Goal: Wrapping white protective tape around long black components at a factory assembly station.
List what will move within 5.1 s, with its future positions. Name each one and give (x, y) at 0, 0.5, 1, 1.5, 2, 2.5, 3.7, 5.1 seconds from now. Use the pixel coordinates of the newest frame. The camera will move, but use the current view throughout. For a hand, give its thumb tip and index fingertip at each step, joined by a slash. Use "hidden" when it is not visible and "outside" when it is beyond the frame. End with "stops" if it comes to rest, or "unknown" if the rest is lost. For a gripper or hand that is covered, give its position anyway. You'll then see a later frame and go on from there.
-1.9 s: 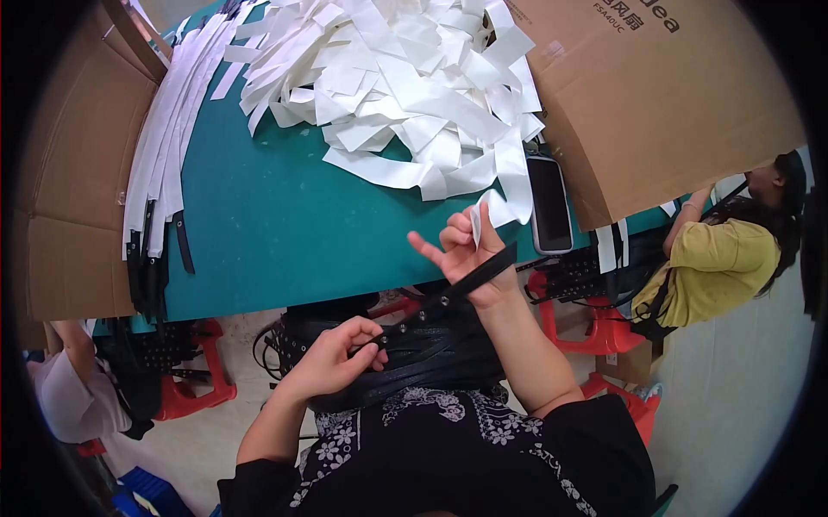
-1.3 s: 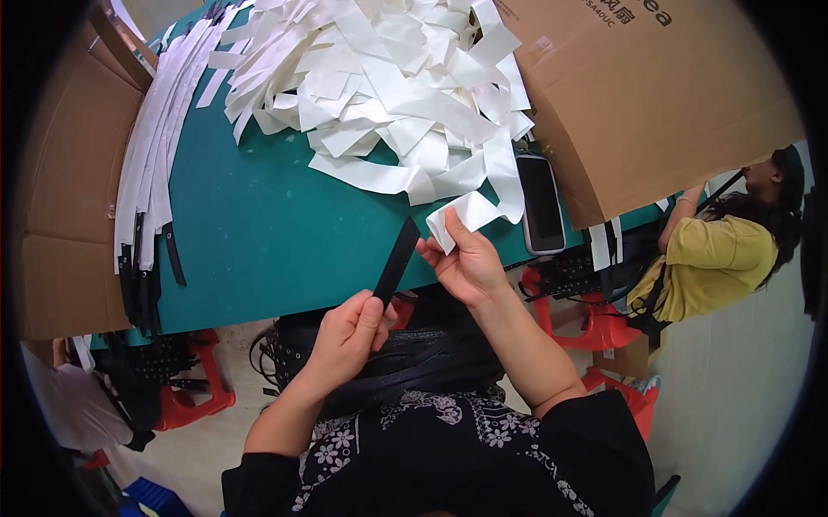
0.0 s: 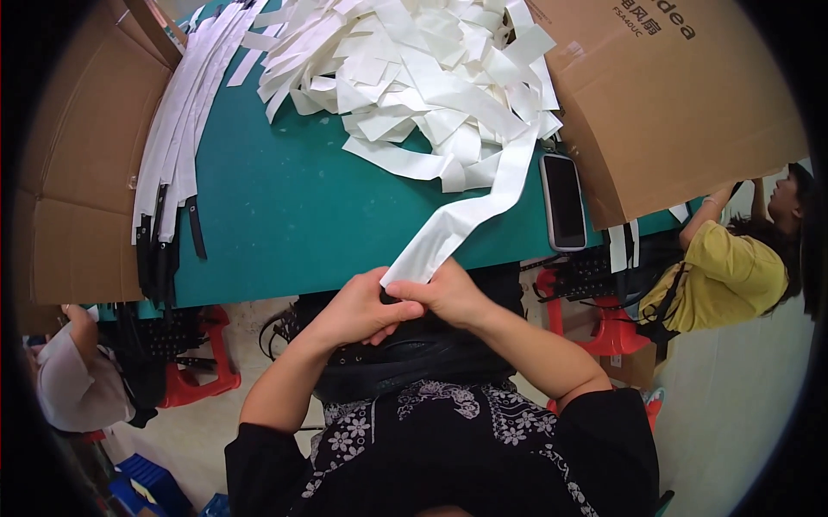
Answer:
black strap with eyelets: (383, 306) (346, 351) (321, 357) (307, 397) (314, 393) (323, 400) (335, 292) (305, 283)
white protective sleeve: (507, 187) (475, 225) (457, 241) (420, 287) (443, 274) (435, 275) (387, 97) (381, 109)
left hand: (415, 311)/(410, 297) (345, 329)/(349, 342) (306, 375)/(311, 382) (310, 393)/(318, 399) (309, 402)/(315, 407) (321, 383)/(333, 376) (344, 244)/(354, 257) (301, 306)/(310, 312)
right hand: (393, 278)/(394, 270) (349, 323)/(350, 320) (337, 338)/(337, 329) (308, 392)/(307, 378) (319, 392)/(319, 368) (332, 412)/(317, 388) (387, 217)/(392, 236) (324, 238)/(326, 241)

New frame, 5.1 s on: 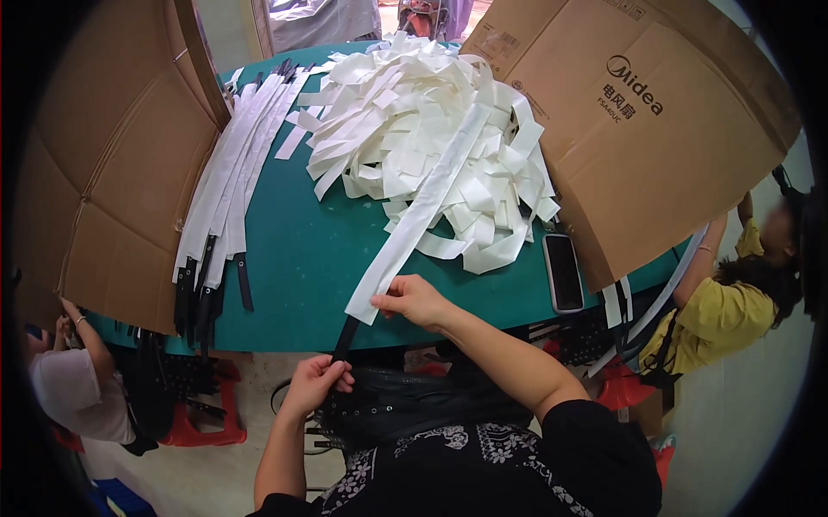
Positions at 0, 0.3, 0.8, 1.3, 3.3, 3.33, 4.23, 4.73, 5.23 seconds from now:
black strap with eyelets: (345, 340) (343, 327) (343, 345) (334, 375) (213, 259) (211, 257) (211, 257) hidden hidden
white protective sleeve: (428, 200) (431, 196) (440, 199) (431, 211) (242, 161) (242, 161) (242, 161) hidden hidden
white protective sleeve: hidden hidden hidden hidden hidden hidden (491, 276) (497, 281) (547, 264)
left hand: (343, 358)/(350, 364) (336, 351)/(345, 360) (340, 346)/(349, 357) (343, 353)/(349, 358) (233, 241)/(226, 231) (256, 247)/(252, 238) (424, 315)/(440, 305) (442, 355)/(451, 346) (531, 337)/(529, 326)
right hand: (371, 301)/(370, 304) (375, 287)/(373, 291) (359, 320)/(358, 319) (347, 341)/(347, 339) (482, 189)/(482, 194) (489, 199)/(489, 203) (501, 288)/(452, 339) (492, 299)/(486, 295) (556, 276)/(551, 280)

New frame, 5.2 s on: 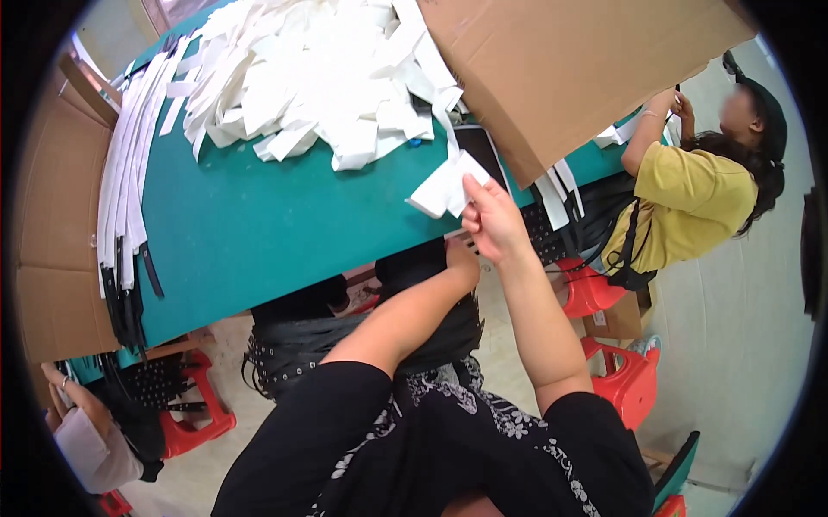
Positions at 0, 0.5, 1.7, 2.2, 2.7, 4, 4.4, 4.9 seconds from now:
black strap with eyelets: hidden (410, 282) (326, 258) (289, 311) (294, 339) (325, 301) (322, 301) (282, 364)
white protective sleeve: (453, 162) (452, 175) (429, 169) (418, 181) (405, 184) stops
left hand: (472, 250)/(468, 238) (374, 322)/(380, 302) (322, 276)/(326, 264) (319, 289)/(321, 288) (333, 287)/(320, 293) (340, 299)/(332, 329) (344, 307)/(341, 299) (351, 310)/(322, 243)
right hand: (467, 175)/(463, 180) (474, 225)/(463, 227) (351, 242)/(348, 230) (345, 251)/(345, 236) (342, 268)/(336, 260) (333, 247)/(337, 240) (329, 262)/(333, 253) (321, 275)/(325, 272)

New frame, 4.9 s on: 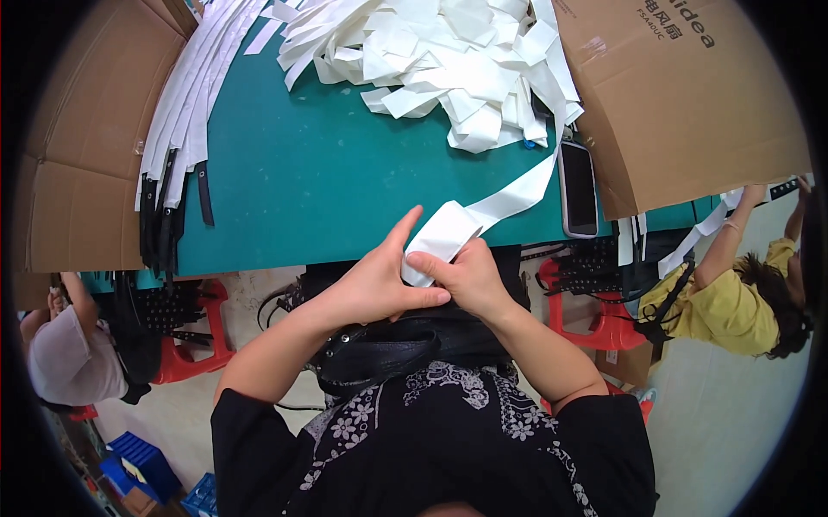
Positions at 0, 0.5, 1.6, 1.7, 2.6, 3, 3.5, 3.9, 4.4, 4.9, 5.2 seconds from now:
black strap with eyelets: (347, 339) (345, 339) (351, 294) (368, 288) (354, 329) (327, 354) (419, 303) (390, 310) (359, 292) (329, 274) (356, 201)
white protective sleeve: (528, 189) (493, 178) (522, 174) (530, 166) (523, 216) (508, 232) (591, 220) (579, 236) (437, 260) (456, 16) (438, 17)
left hand: (440, 300)/(416, 220) (379, 290)/(386, 297) (341, 304)/(346, 315) (352, 307)/(358, 321) (339, 331)/(350, 343) (347, 318)/(361, 323) (407, 304)/(416, 289) (388, 306)/(388, 280) (273, 365)/(273, 373) (331, 208)/(339, 226) (384, 112)/(388, 129)
right hand: (416, 256)/(416, 252) (386, 263)/(387, 251) (378, 251)/(368, 232) (399, 246)/(388, 222) (366, 302)/(358, 284) (347, 316)/(338, 292) (449, 281)/(441, 250) (406, 309)/(400, 261) (507, 183)/(491, 176) outside (444, 52)/(457, 81)

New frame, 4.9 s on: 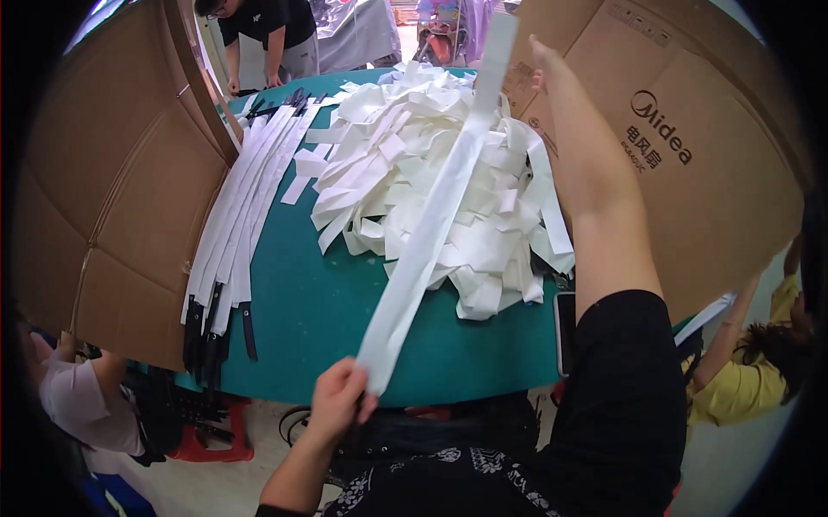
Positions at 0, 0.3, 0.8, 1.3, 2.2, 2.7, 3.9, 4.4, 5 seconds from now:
black strap with eyelets: (354, 420) (373, 362) (391, 342) (387, 364) (411, 397) (411, 371) (401, 345) (377, 420) (377, 392)
white protective sleeve: (442, 200) (426, 192) (434, 225) (443, 228) (457, 214) (438, 195) (464, 216) (442, 251) (442, 251)
left hand: (353, 372)/(360, 384) (390, 287)/(395, 301) (386, 347)/(395, 359) (395, 350)/(403, 362) (408, 361)/(411, 371) (406, 333)/(413, 343) (401, 348)/(410, 365) (390, 388)/(396, 406) (374, 407)/(384, 415)
right hand: (518, 45)/(504, 65) (437, 224)/(450, 246) (410, 306)/(412, 310) (406, 318)/(408, 320) (461, 104)/(460, 108) (470, 118)/(478, 134) (419, 303)/(426, 316) (399, 368)/(406, 374) (395, 360)/(413, 369)

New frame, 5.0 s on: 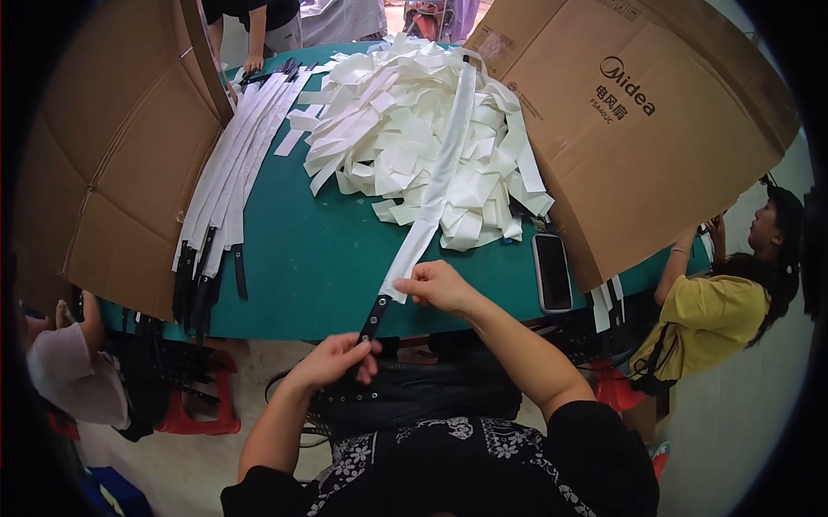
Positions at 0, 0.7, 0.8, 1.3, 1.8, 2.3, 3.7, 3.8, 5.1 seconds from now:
black strap with eyelets: (373, 321) (358, 363) (341, 358) (240, 310) (182, 273) hidden hidden hidden hidden
white protective sleeve: (444, 174) (425, 194) (416, 196) (289, 195) (215, 157) (219, 156) hidden hidden hidden
white protective sleeve: hidden hidden hidden hidden hidden (397, 173) (467, 257) (466, 256) (441, 241)
left hand: (369, 335)/(378, 346) (357, 344)/(367, 345) (350, 334)/(358, 338) (201, 363)/(211, 376) (173, 243)/(174, 254) (370, 162)/(373, 187) (385, 347)/(377, 363) (373, 355)/(363, 370) (304, 368)/(305, 355)
right hand: (393, 288)/(409, 299) (367, 331)/(377, 335) (367, 318)/(366, 315) (383, 44)/(378, 47) (334, 95)/(344, 101) (432, 212)/(431, 210) (461, 310)/(464, 315) (463, 309)/(466, 315) (415, 313)/(411, 319)

